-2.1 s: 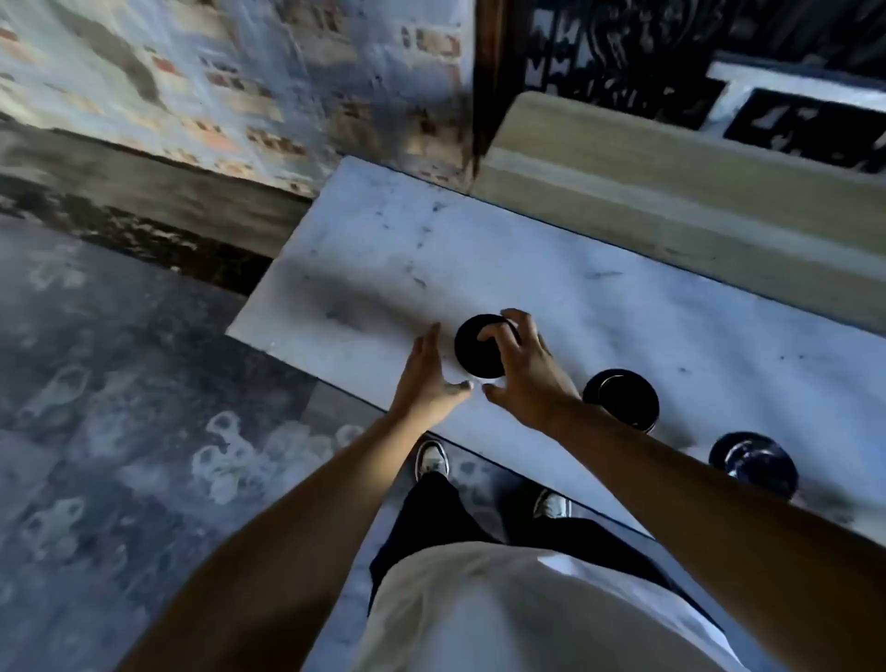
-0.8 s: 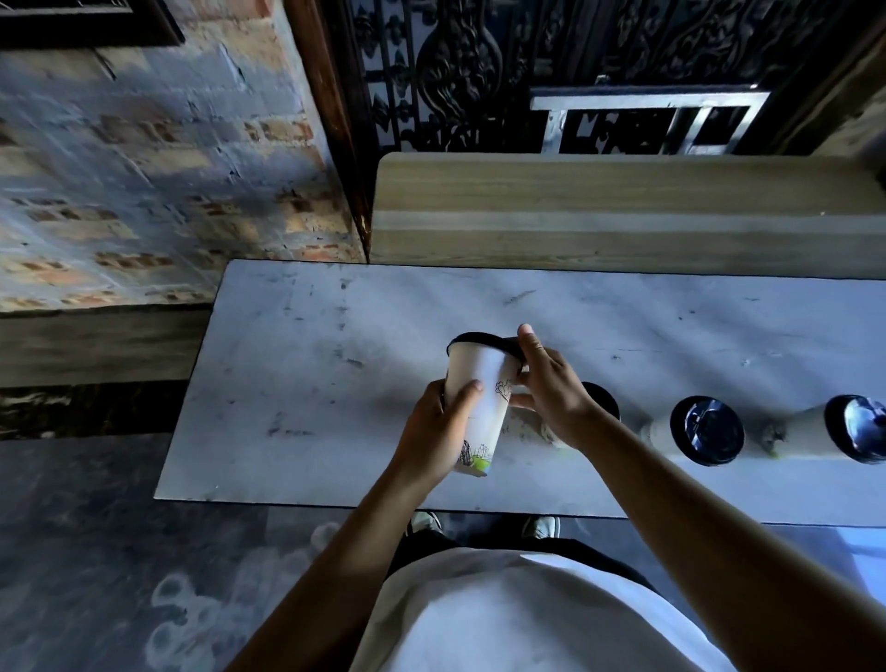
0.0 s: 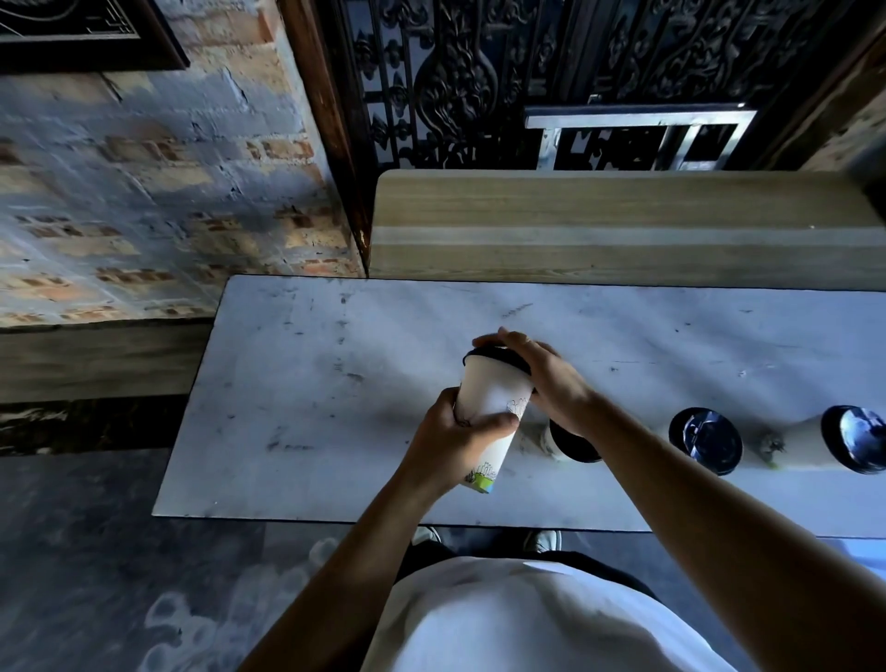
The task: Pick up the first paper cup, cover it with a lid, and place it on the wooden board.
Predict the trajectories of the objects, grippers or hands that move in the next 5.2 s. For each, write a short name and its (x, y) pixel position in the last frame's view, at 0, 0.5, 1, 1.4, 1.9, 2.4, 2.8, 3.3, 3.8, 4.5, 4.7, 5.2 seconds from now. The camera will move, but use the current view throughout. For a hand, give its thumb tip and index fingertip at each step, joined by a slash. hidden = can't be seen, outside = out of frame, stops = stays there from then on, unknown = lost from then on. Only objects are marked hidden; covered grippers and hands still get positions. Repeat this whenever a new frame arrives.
white paper cup with black lid: (490, 416) (492, 414) (496, 422) (501, 406) (485, 387) (486, 391) (494, 396) (492, 391) (490, 392) (483, 389) (480, 383) (492, 384)
left hand: (512, 420)/(490, 405) (510, 416)/(501, 406) (515, 421)/(504, 413) (522, 396)/(507, 398) (466, 351)/(501, 374) (460, 359)/(458, 373) (464, 375)/(480, 352) (477, 372)/(457, 353) (463, 382)/(467, 356) (457, 377)/(465, 371) (463, 377)/(456, 363) (448, 390)/(470, 366)
right hand: (499, 331)/(473, 348) (498, 331)/(465, 346) (491, 349)/(468, 363) (521, 304)/(484, 323) (513, 360)/(477, 347) (510, 358)/(492, 344) (507, 362)/(508, 338) (520, 372)/(511, 342) (512, 380)/(494, 346) (519, 383)/(505, 338) (509, 384)/(512, 330) (511, 376)/(510, 337)

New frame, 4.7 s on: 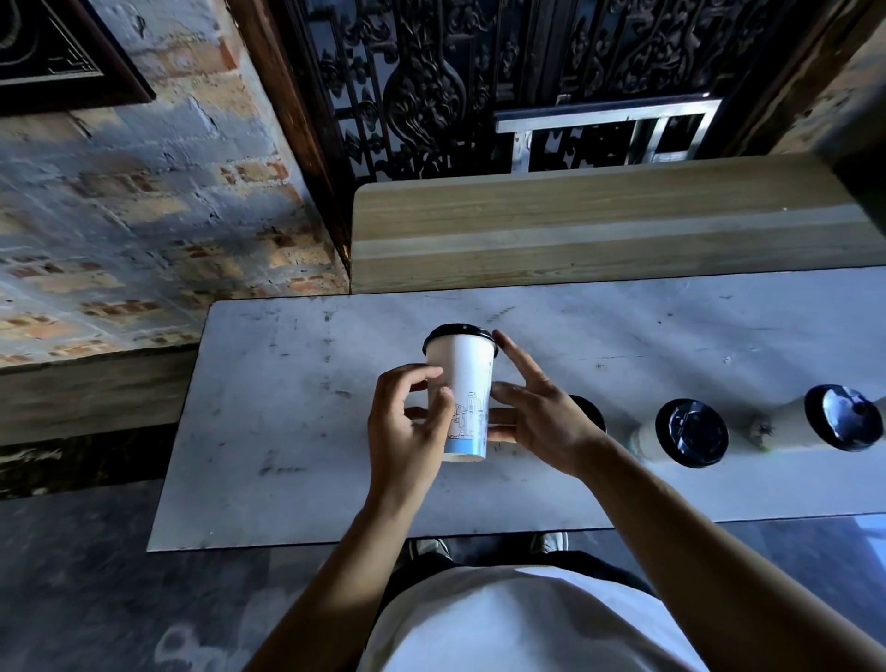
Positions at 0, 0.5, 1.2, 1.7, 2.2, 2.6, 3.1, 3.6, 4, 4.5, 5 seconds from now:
white paper cup with black lid: (461, 394) (473, 393) (466, 394) (464, 396) (464, 401) (463, 401) (459, 401) (416, 372) (388, 297) (374, 223) (362, 217)
left hand: (442, 389)/(435, 375) (429, 403)/(449, 377) (444, 392)/(437, 386) (430, 406)/(427, 377) (424, 414)/(435, 371) (433, 407)/(431, 376) (432, 404)/(427, 378) (400, 386)/(389, 361) (388, 323)/(370, 303) (376, 254)/(353, 231) (360, 246)/(341, 223)
right hand: (490, 392)/(490, 337) (491, 384)/(489, 344) (495, 392)/(489, 345) (483, 393)/(475, 359) (491, 413)/(481, 355) (487, 411)/(485, 348) (475, 410)/(469, 361) (434, 384)/(434, 346) (406, 326)/(401, 316) (381, 250)/(385, 232) (373, 240)/(371, 218)

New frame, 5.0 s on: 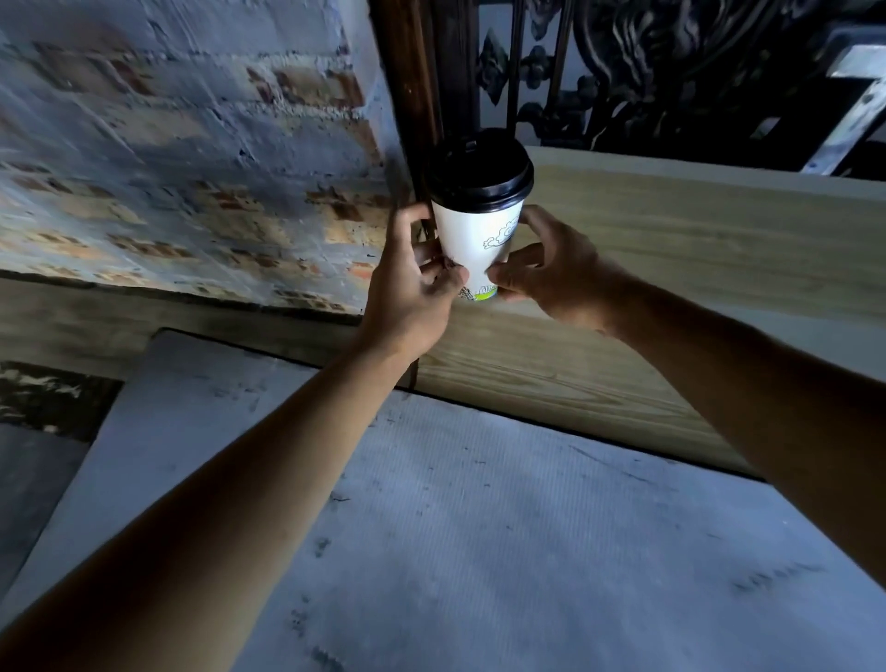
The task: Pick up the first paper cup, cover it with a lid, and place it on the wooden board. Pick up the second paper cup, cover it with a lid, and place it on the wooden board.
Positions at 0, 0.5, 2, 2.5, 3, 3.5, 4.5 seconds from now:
white paper cup with black lid: (478, 222) (474, 234) (494, 265) stops
left hand: (458, 278)/(431, 221) (453, 289)/(428, 230) outside unknown

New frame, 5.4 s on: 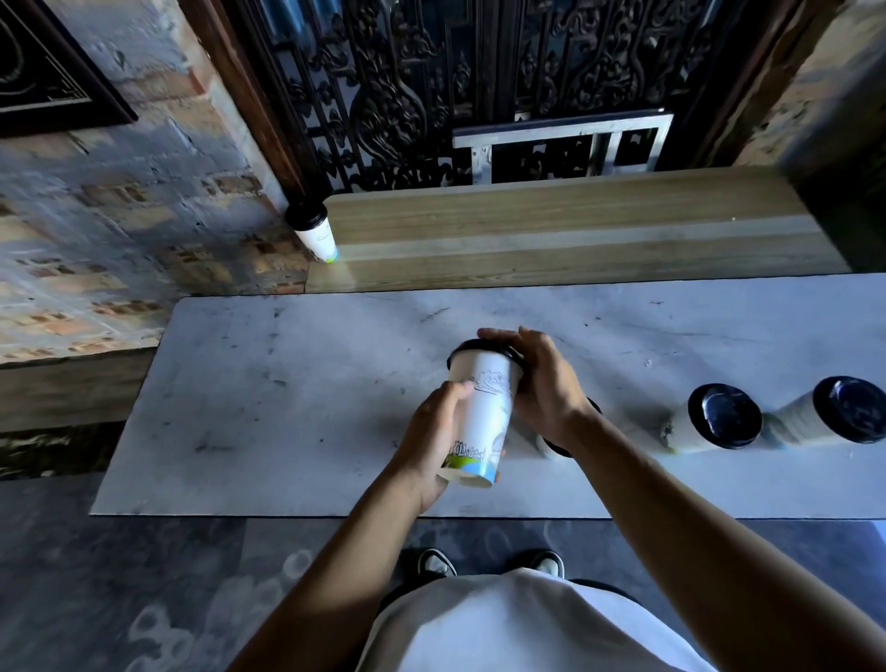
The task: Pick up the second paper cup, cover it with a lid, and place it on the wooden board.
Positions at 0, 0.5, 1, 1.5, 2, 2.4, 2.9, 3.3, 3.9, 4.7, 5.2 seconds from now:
white paper cup with black lid: (479, 412) (476, 401) (478, 401) (477, 398) (484, 393) (487, 391) (483, 389) (482, 384) (479, 397) (475, 394) (472, 390)
left hand: (476, 387)/(493, 407) (466, 375)/(482, 386) (454, 379)/(445, 343) (443, 381)/(466, 372) (449, 382)/(459, 372) (441, 395)/(464, 375) (452, 383)/(453, 377) (444, 389)/(450, 369) (441, 408)/(463, 394) (435, 396)/(447, 372) (426, 396)/(445, 368)
right hand: (513, 334)/(477, 341) (501, 375)/(477, 359) (499, 376)/(492, 353) (508, 363)/(491, 350) (512, 383)/(504, 349) (509, 383)/(498, 349) (514, 384)/(505, 339) (511, 371)/(491, 355) (497, 381)/(495, 351) (499, 392)/(494, 353) (497, 401)/(493, 353)

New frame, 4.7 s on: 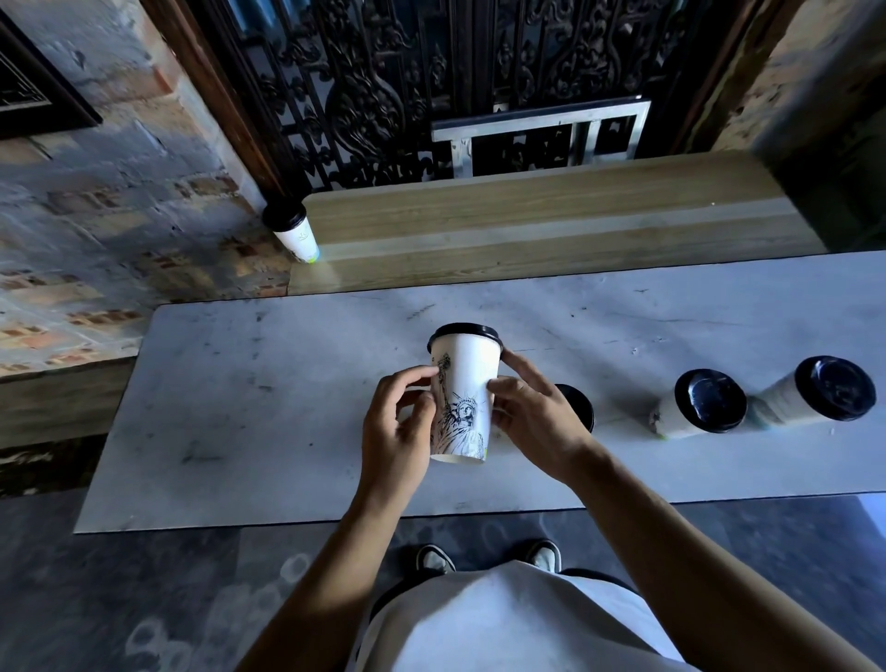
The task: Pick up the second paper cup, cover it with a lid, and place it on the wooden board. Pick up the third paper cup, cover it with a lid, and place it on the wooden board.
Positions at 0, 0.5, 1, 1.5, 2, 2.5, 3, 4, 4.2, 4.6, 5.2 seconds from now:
white paper cup with black lid: (462, 392) (460, 389) (465, 387) (456, 389) (443, 379) (397, 350) (397, 253) (383, 220) stops
left hand: (422, 396)/(433, 372) (414, 396)/(431, 368) (436, 398)/(428, 372) (418, 405)/(429, 373) (416, 392)/(409, 365) (392, 387)/(374, 339) (394, 285)/(382, 261) (383, 253)/(372, 237) (378, 261)/(358, 235) (385, 287)/(379, 271) (526, 454)/(537, 371)
right hand: (487, 389)/(481, 350) (486, 398)/(480, 349) (481, 390)/(490, 332) (477, 406)/(480, 340) (458, 401)/(472, 344) (418, 375)/(419, 349) (409, 285)/(413, 266) (399, 248)/(399, 223) (409, 248)/(412, 212) (460, 264)/(456, 238) (589, 428)/(576, 395)

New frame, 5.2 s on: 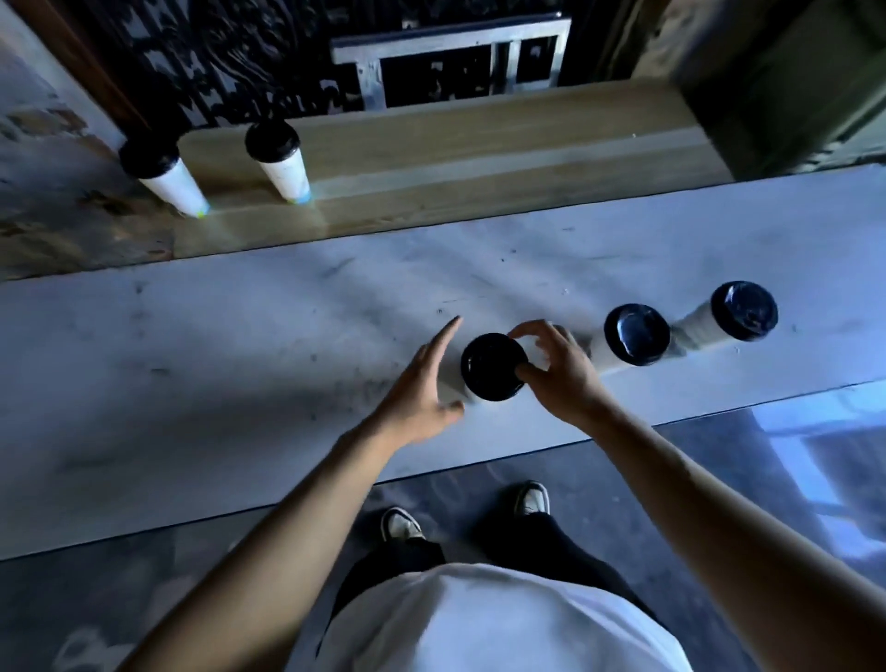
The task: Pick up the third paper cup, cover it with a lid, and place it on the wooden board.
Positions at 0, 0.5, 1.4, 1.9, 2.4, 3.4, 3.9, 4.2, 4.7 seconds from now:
white paper cup with black lid: (489, 370) (514, 380) (529, 401) (527, 399) (533, 405) (526, 360) (531, 357) stops
left hand: (459, 410)/(465, 322) (530, 394)/(487, 344) (581, 380)/(524, 358) (581, 388)/(550, 393) (588, 385)/(560, 388) (500, 310)/(529, 326) (502, 314)/(517, 289) (531, 323)/(527, 305) (507, 336)/(526, 309)
right hand: (521, 375)/(508, 343) (554, 363)/(537, 344) (540, 321)/(508, 327) (540, 319)/(505, 326) (547, 316)/(507, 329) (560, 329)/(543, 293) (556, 330)/(538, 307) (554, 326)/(540, 308) (568, 343)/(550, 298)

